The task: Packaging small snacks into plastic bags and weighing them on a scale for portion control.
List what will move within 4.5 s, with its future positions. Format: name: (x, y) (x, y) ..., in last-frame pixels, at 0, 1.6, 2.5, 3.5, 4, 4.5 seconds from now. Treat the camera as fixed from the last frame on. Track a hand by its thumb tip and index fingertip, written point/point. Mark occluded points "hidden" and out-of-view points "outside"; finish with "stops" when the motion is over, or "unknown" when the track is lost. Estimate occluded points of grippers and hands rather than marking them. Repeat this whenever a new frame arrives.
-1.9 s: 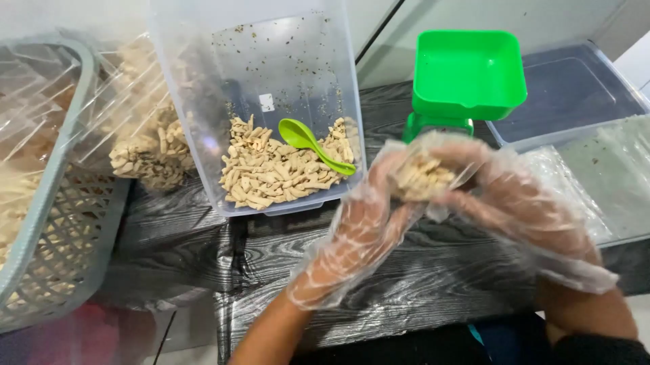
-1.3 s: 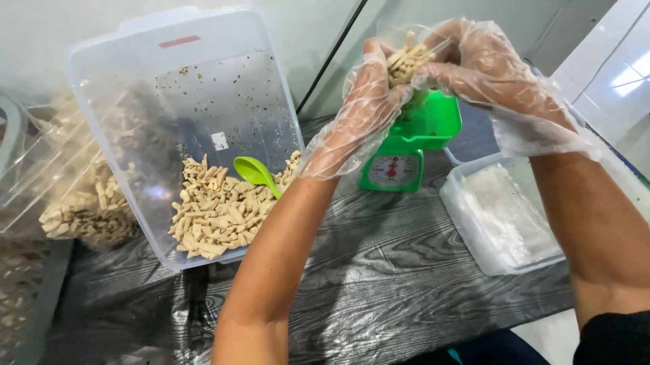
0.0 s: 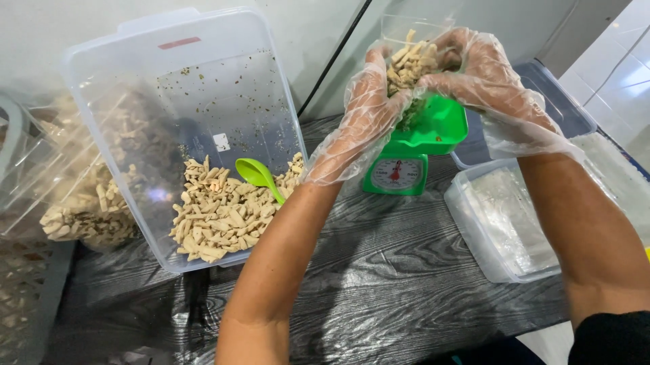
clear bag filled with snack sticks: (411, 71) (254, 319) (268, 305) (260, 315) (274, 311) (263, 316)
left hand: (412, 88)/(393, 49) (273, 336)/(275, 259) (269, 334)/(278, 274) (270, 340)/(281, 282) (293, 336)/(291, 278) (274, 337)/(278, 288)
right hand: (421, 84)/(430, 56) (235, 283)/(281, 290) (270, 256)/(260, 240) (269, 275)/(264, 295) (296, 236)/(265, 266) (273, 295)/(283, 294)

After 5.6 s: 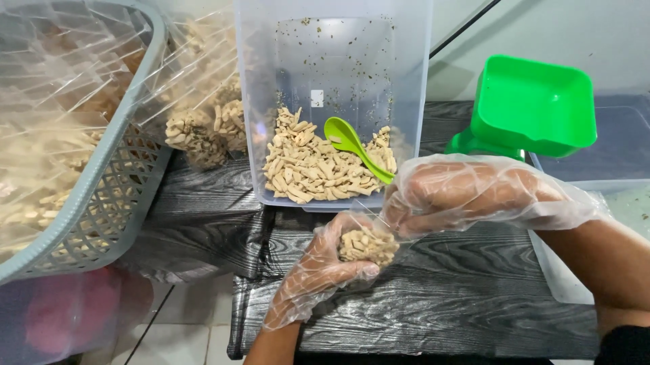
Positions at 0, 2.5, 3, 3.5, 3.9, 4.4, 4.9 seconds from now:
clear bag filled with snack sticks: (366, 247) (360, 245) (364, 249) (361, 244) (355, 237) (348, 239) (559, 90)
left hand: (379, 270)/(373, 231) (373, 262)/(368, 214) (387, 274)/(377, 220) (388, 269)/(377, 219) (368, 254)/(358, 218) (355, 266)/(354, 226) (540, 126)/(536, 75)
right hand: (402, 178)/(383, 201) (394, 194)/(406, 181) (389, 208)/(385, 196) (395, 177)/(372, 179) (373, 160)/(354, 148) (380, 262)/(356, 225) (577, 119)/(582, 87)

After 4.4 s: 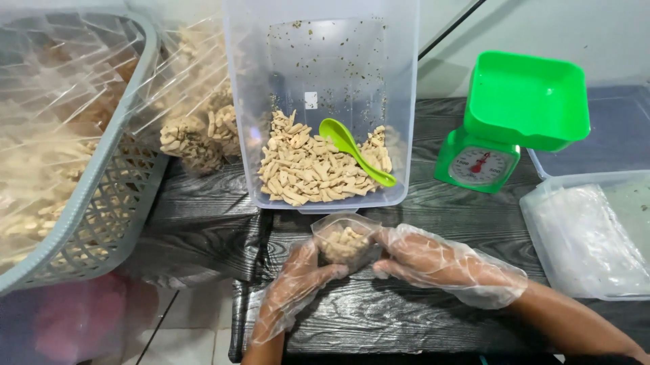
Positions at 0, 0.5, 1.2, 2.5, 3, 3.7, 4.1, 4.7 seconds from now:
clear bag filled with snack sticks: (343, 243) (547, 89) (547, 72) (538, 76) (532, 80) stops
left hand: (351, 270)/(350, 229) (529, 126)/(523, 75) (532, 95)/(522, 41) (535, 153)/(529, 77) (443, 276)/(459, 248) (424, 271)/(435, 245) stops
right hand: (375, 265)/(351, 229) (567, 118)/(570, 85) (575, 72)/(583, 43) (596, 42)/(605, 29) (585, 47)/(600, 43) (585, 44)/(601, 51) (584, 46)/(598, 52) (582, 44)/(602, 45)

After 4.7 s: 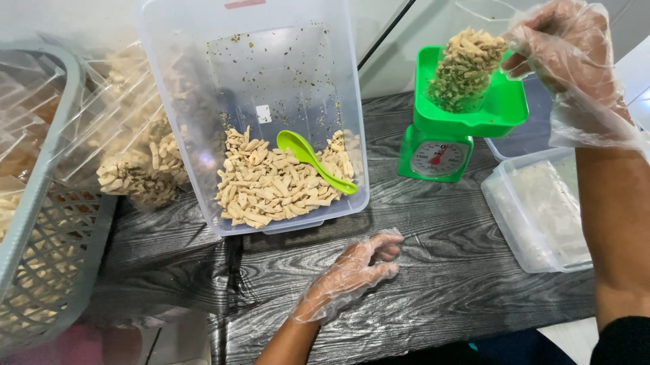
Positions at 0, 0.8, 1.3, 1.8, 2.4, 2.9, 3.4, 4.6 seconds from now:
clear bag filled with snack sticks: (466, 69) (466, 68) (467, 69) (481, 70) (324, 262) (322, 266) (323, 267) (127, 184)
left hand: (394, 269)/(401, 241) (393, 269)/(400, 241) (392, 268)/(399, 240) (386, 260)/(391, 231) (316, 258)/(320, 243) (306, 259)/(312, 252) (306, 264)/(320, 245) (157, 184)/(104, 183)
right hand: (506, 32)/(524, 31) (505, 31)/(521, 32) (507, 32)/(522, 27) (538, 37)/(549, 27) (344, 250)/(345, 246) (342, 250)/(338, 246) (337, 255)/(332, 254) (342, 268)/(331, 261)

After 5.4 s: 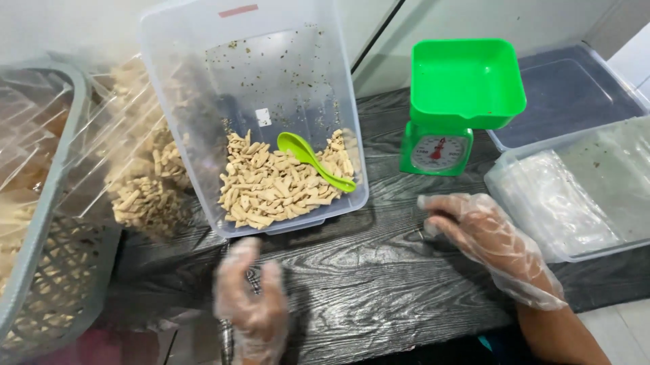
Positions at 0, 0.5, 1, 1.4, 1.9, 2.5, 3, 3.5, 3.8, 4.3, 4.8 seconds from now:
clear plastic zip bag: hidden hidden hidden hidden (598, 173) (555, 202) (555, 202) (555, 202) (551, 199) (562, 183) (385, 283)
left hand: (269, 263)/(257, 254) (389, 252)/(395, 247) (387, 255)/(394, 247) (386, 255)/(391, 250) (385, 256)/(391, 250) (386, 257)/(391, 249) (385, 256)/(392, 250) (385, 257)/(391, 251) (385, 258)/(391, 250) (386, 257)/(391, 251) (315, 262)/(386, 228)
right hand: (432, 221)/(424, 201) (581, 184)/(587, 172) (565, 194)/(569, 181) (563, 199)/(568, 188) (649, 184)/(647, 180) (589, 184)/(572, 179) (571, 194)/(572, 191) (565, 207)/(561, 187) (579, 200)/(576, 190) (617, 206)/(611, 194) (420, 267)/(403, 275)

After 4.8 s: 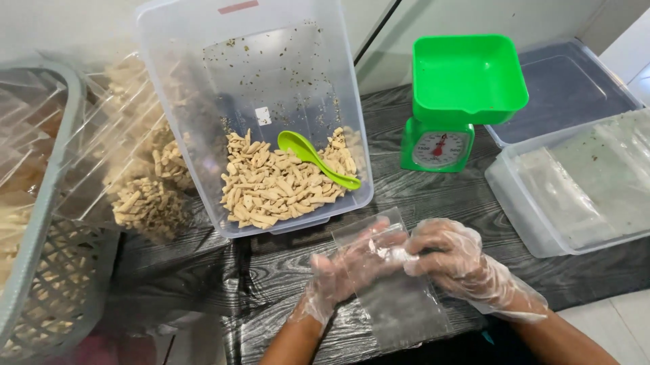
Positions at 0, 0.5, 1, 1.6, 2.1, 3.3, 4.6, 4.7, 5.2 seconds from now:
lime green plastic spoon: (315, 158) (315, 158) (315, 158) (306, 153) (301, 155) (295, 156) (291, 158) (288, 157) (289, 132)
clear plastic zip bag: (391, 279) (348, 278) (304, 268) (288, 263) (289, 259) (291, 271) (240, 177) stops
left hand: (319, 259)/(389, 224) (347, 301)/(355, 211) (303, 302)/(319, 205) (310, 278)/(303, 201) (313, 279)/(309, 204) (270, 272)/(318, 218) (271, 180)/(205, 145) (268, 178)/(205, 143) (267, 185)/(208, 149)
right hand: (426, 261)/(408, 270) (394, 252)/(372, 248) (338, 236)/(326, 234) (331, 179)/(338, 186) (294, 164)/(289, 151) (306, 150)/(301, 155) (296, 151)/(287, 156) (294, 147)/(288, 153) (335, 106)/(324, 116)

